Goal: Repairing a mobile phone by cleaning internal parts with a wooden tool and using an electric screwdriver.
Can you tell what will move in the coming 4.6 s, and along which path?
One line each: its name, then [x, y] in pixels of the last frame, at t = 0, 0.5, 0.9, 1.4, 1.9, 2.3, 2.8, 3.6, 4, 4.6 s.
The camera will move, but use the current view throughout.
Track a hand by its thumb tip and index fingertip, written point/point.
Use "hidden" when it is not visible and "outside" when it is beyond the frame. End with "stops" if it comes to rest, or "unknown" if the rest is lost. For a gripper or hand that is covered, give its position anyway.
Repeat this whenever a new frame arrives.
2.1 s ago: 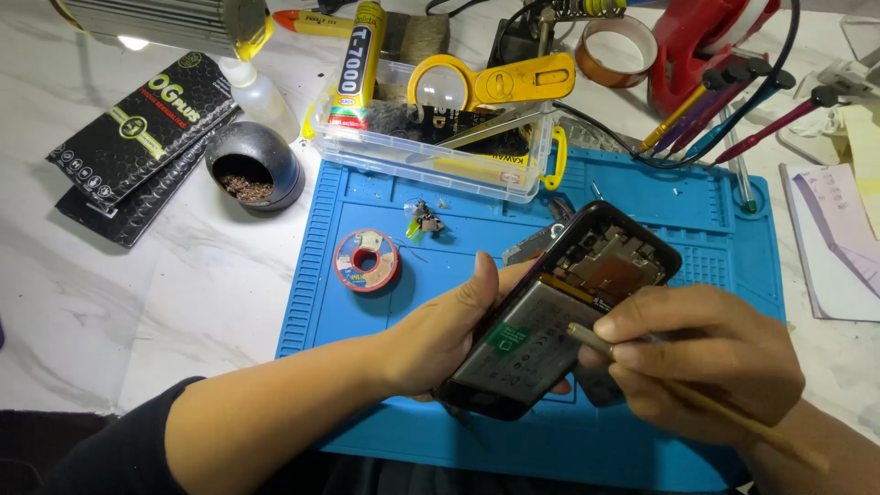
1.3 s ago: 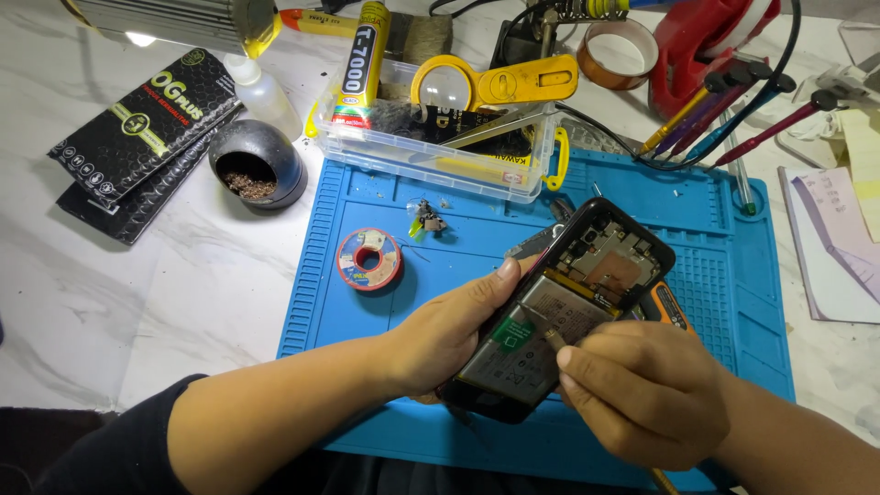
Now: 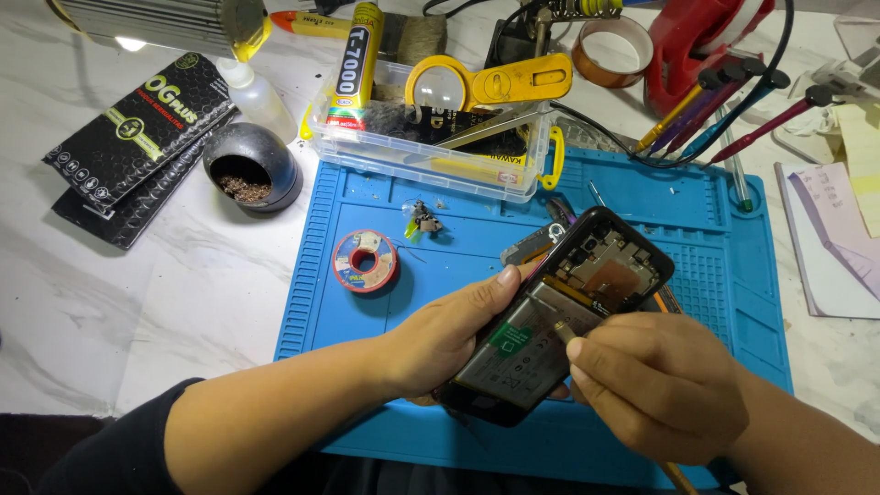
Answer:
opened black smartphone with exposed battery: [555, 316] [554, 316] [555, 314] [555, 315] [556, 324] [571, 406] [574, 421] [511, 283] [527, 263] [526, 246]
gold-handled precision knife: [626, 412] [624, 411] [633, 409] [630, 412] [769, 360] [773, 334] [778, 303] [758, 214] [669, 268] [614, 293]
left hand: [514, 274]/[586, 279] [513, 271]/[582, 277] [513, 272]/[581, 281] [513, 272]/[581, 289] [527, 316]/[593, 267] [528, 394]/[603, 369] [508, 417]/[601, 386] [459, 213]/[539, 235] [462, 216]/[535, 212] [463, 216]/[521, 200]
right hand: [580, 389]/[576, 376] [582, 377]/[576, 359] [597, 375]/[587, 341] [591, 377]/[582, 349] [724, 308]/[733, 303] [865, 353]/[800, 239] [800, 269]/[770, 204] [731, 201]/[743, 167] [640, 279]/[668, 246] [567, 294]/[569, 274]

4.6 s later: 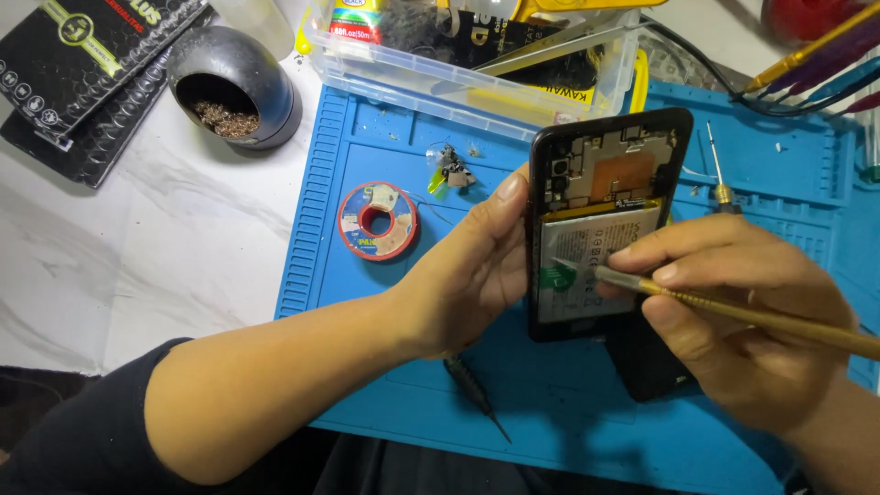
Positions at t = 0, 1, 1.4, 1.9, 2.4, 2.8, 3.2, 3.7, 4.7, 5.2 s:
opened black smartphone with exposed battery: [602, 228] [630, 229] [660, 240] [656, 241] [637, 238] [622, 228] [618, 225] [614, 222] [636, 221] [641, 225]
gold-handled precision knife: [729, 311] [725, 357] [765, 390] [766, 404] [707, 420] [692, 417] [685, 416] [681, 415] [723, 411] [716, 412]
left hand: [519, 183]/[599, 160] [549, 224]/[616, 161] [578, 255]/[635, 183] [572, 254]/[627, 187] [566, 231]/[618, 185] [545, 216]/[601, 173] [550, 209]/[603, 160] [538, 194]/[608, 156] [551, 222]/[615, 165] [558, 242]/[616, 175]
right hand: [653, 299]/[663, 276] [655, 333]/[677, 310] [673, 355]/[678, 322] [651, 349]/[665, 339] [620, 360]/[661, 370] [610, 365]/[657, 380] [604, 376]/[642, 380] [600, 376]/[640, 376] [630, 369]/[644, 347] [624, 375]/[635, 352]

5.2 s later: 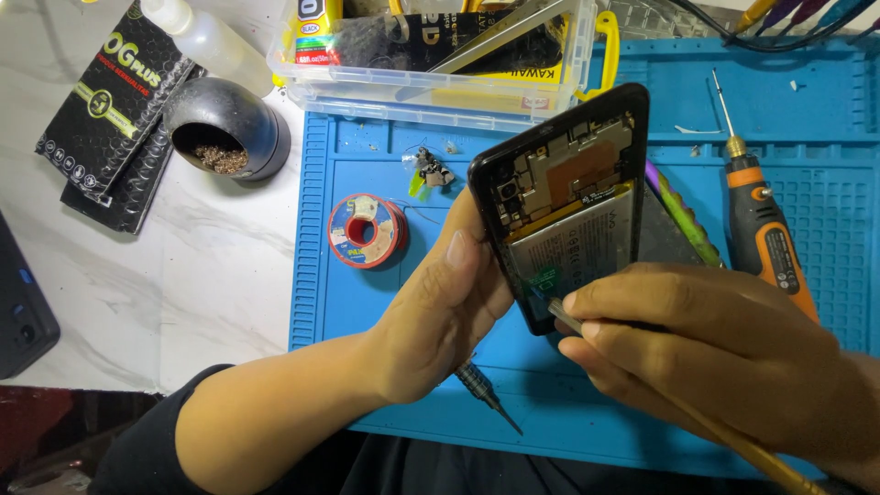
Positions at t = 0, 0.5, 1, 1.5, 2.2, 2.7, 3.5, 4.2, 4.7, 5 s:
opened black smartphone with exposed battery: [565, 212] [569, 217] [559, 215] [557, 214] [538, 201] [526, 191] [528, 194] [532, 204] [545, 209] [553, 212]
gold-handled precision knife: [674, 401] [667, 408] [643, 410] [678, 405] [690, 387] [688, 387] [689, 387] [682, 381] [744, 374] [811, 324]
left hand: [462, 241]/[550, 161] [462, 254]/[560, 170] [454, 233]/[546, 158] [451, 229]/[541, 158] [436, 171]/[528, 144] [421, 157]/[511, 126] [423, 165]/[514, 138] [424, 162]/[516, 135] [512, 253]/[522, 145] [523, 259]/[536, 153]
right hand: [582, 366]/[585, 342] [570, 360]/[585, 341] [560, 367]/[577, 358] [562, 349]/[607, 355] [562, 340]/[606, 346] [560, 338]/[591, 346] [560, 337]/[593, 339] [564, 342]/[594, 348] [637, 300]/[658, 295] [720, 246]/[755, 253]

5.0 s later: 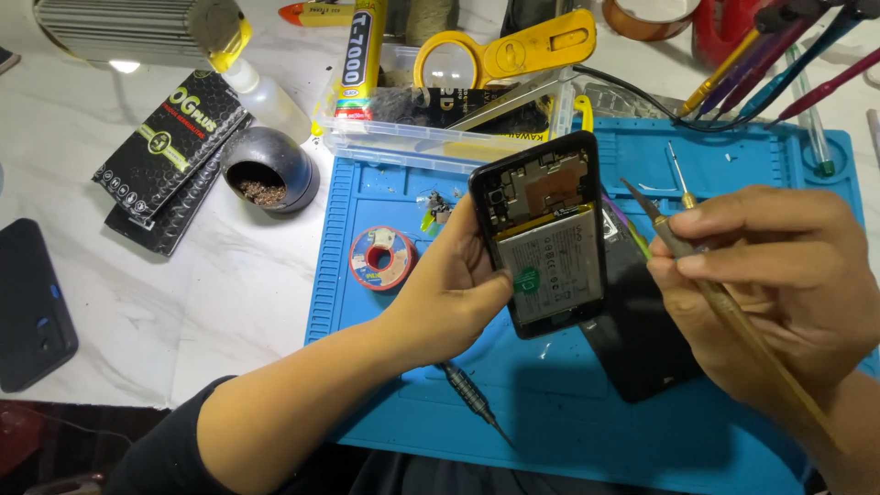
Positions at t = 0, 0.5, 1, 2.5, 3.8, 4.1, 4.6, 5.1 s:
gold-handled precision knife: [729, 313] [765, 256] [737, 293] [767, 249] [722, 325] [713, 322] [710, 331] [710, 335]
left hand: [518, 275]/[529, 191] [521, 252]/[519, 190] [536, 272]/[491, 147] [528, 255]/[527, 249] [504, 252]/[461, 150] [509, 255]/[448, 136] [531, 291]/[499, 176] [531, 295]/[506, 190]
right hand: [665, 259]/[687, 262] [695, 246]/[697, 219] [624, 279]/[622, 263] [674, 238]/[671, 222] [618, 259]/[647, 250] [603, 259]/[631, 243] [607, 264]/[637, 258] [612, 262]/[634, 258]

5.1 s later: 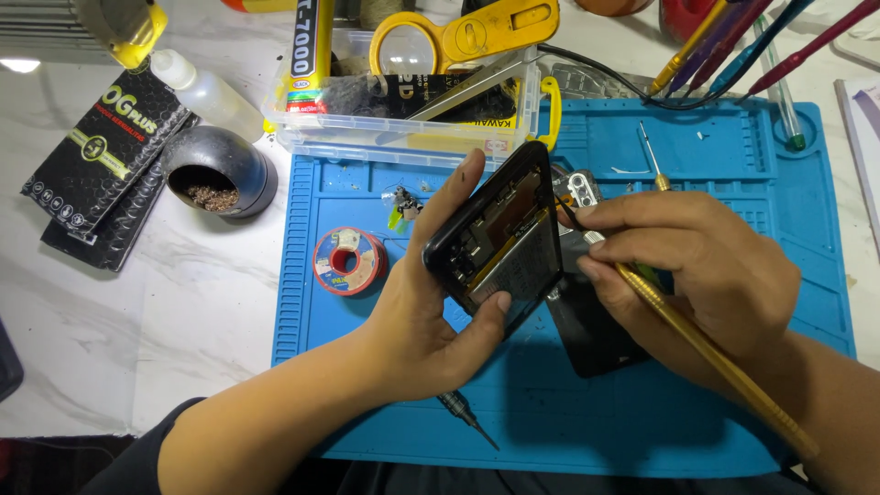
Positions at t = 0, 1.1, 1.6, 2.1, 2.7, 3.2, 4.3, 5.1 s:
opened black smartphone with exposed battery: [500, 245] [500, 246] [504, 250] [497, 244] [494, 243] [498, 247] [481, 252] [490, 269]
gold-handled precision knife: [687, 331] [688, 356] [694, 362] [680, 364] [705, 331] [692, 330] [718, 254] [684, 208]
left hand: [501, 296]/[465, 184] [502, 295]/[470, 180] [502, 305]/[474, 199] [500, 296]/[464, 183] [490, 282]/[460, 156] [496, 289]/[464, 170] [483, 226]/[451, 159] [493, 261]/[467, 176]
right hand: [582, 257]/[606, 252] [577, 279]/[587, 265] [584, 293]/[594, 273] [575, 283]/[584, 276] [608, 256]/[620, 263] [586, 257]/[604, 258] [595, 252]/[619, 226] [597, 231]/[633, 206]

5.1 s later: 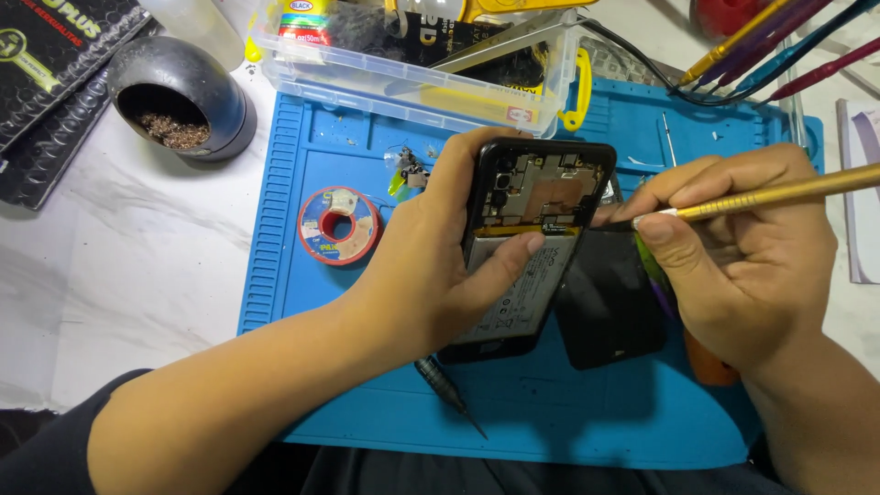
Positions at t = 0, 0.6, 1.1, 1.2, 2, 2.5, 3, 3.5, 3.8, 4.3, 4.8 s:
gold-handled precision knife: [749, 199] [752, 227] [756, 218] [751, 217] [751, 221] [742, 212] [692, 209] [650, 223] [646, 209] [641, 225] [652, 216]
left hand: [533, 238]/[514, 139] [541, 254]/[524, 149] [541, 253]/[523, 152] [541, 253]/[523, 153] [540, 245]/[514, 150] [538, 242]/[511, 143] [533, 230]/[503, 140] [527, 217]/[499, 134] stops
right hand: [643, 216]/[691, 192] [640, 236]/[679, 219] [644, 229]/[683, 217] [636, 230]/[672, 221] [605, 246]/[637, 238] [594, 259]/[625, 251] [573, 279]/[593, 270] [562, 293]/[574, 280] [563, 285]/[574, 276] [559, 301]/[572, 279] [564, 297]/[575, 283]

